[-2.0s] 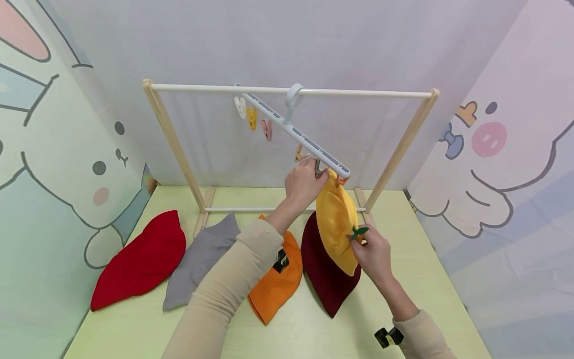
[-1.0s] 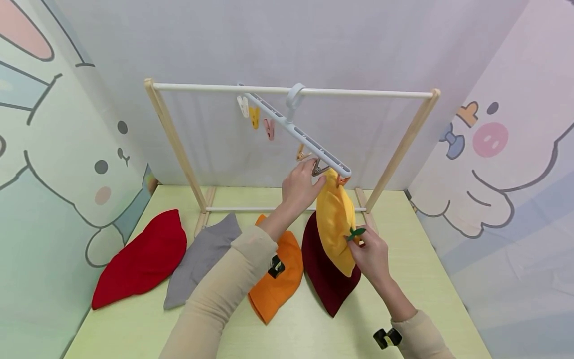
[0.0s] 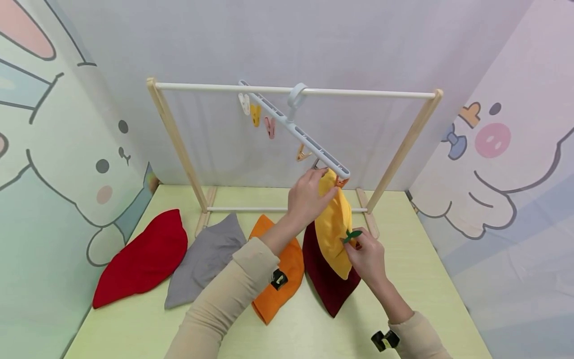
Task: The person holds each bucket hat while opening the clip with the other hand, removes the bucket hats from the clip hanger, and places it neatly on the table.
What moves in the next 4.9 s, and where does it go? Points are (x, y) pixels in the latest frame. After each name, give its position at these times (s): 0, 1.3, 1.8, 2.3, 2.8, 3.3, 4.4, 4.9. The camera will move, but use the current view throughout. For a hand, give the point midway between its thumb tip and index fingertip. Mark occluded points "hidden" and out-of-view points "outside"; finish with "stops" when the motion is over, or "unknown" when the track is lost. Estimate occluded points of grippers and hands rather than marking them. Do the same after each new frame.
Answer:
yellow bucket hat with green sprout: (335, 227) (331, 235) (330, 237) (330, 238) (330, 238) (330, 240) (329, 247) (331, 246)

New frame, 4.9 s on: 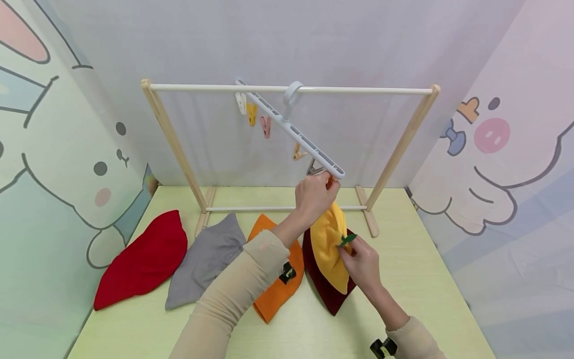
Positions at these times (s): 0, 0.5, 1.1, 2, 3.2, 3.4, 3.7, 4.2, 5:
yellow bucket hat with green sprout: (329, 245) (332, 245) (336, 240) (348, 230) (367, 216) (372, 216) (377, 220) (386, 227) (385, 241)
right hand: (342, 249) (345, 249) (350, 245) (361, 236) (384, 223) (390, 224) (396, 225) (406, 233) (403, 242)

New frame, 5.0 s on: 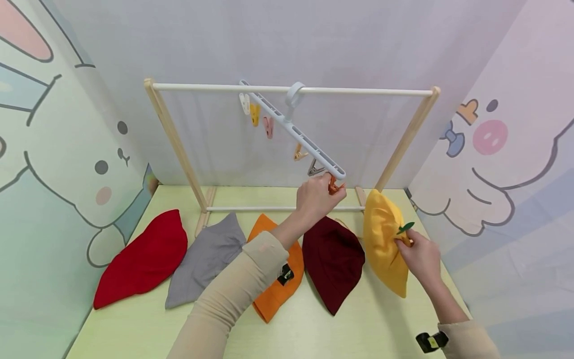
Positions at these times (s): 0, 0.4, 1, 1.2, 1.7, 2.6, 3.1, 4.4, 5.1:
yellow bucket hat with green sprout: (386, 241) (386, 244) (391, 249) (391, 251) (394, 255) (400, 257) (402, 259) stops
right hand: (403, 243) (403, 246) (409, 249) (410, 250) (416, 254) (431, 259) (436, 262) (444, 262) (441, 274)

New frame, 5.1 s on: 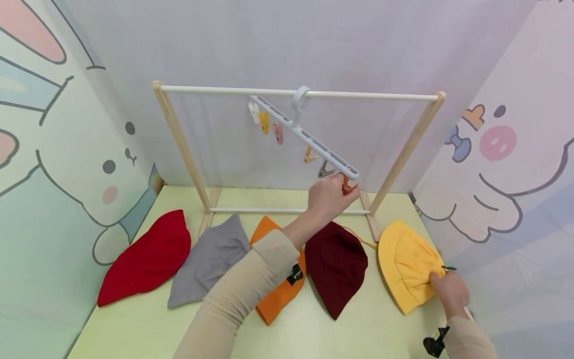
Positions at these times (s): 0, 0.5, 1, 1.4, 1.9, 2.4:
left hand: (353, 190) (355, 189) (357, 187) (357, 186) (356, 185) (337, 188)
right hand: (445, 280) (444, 285) (450, 284) (450, 280) (448, 271) (430, 258)

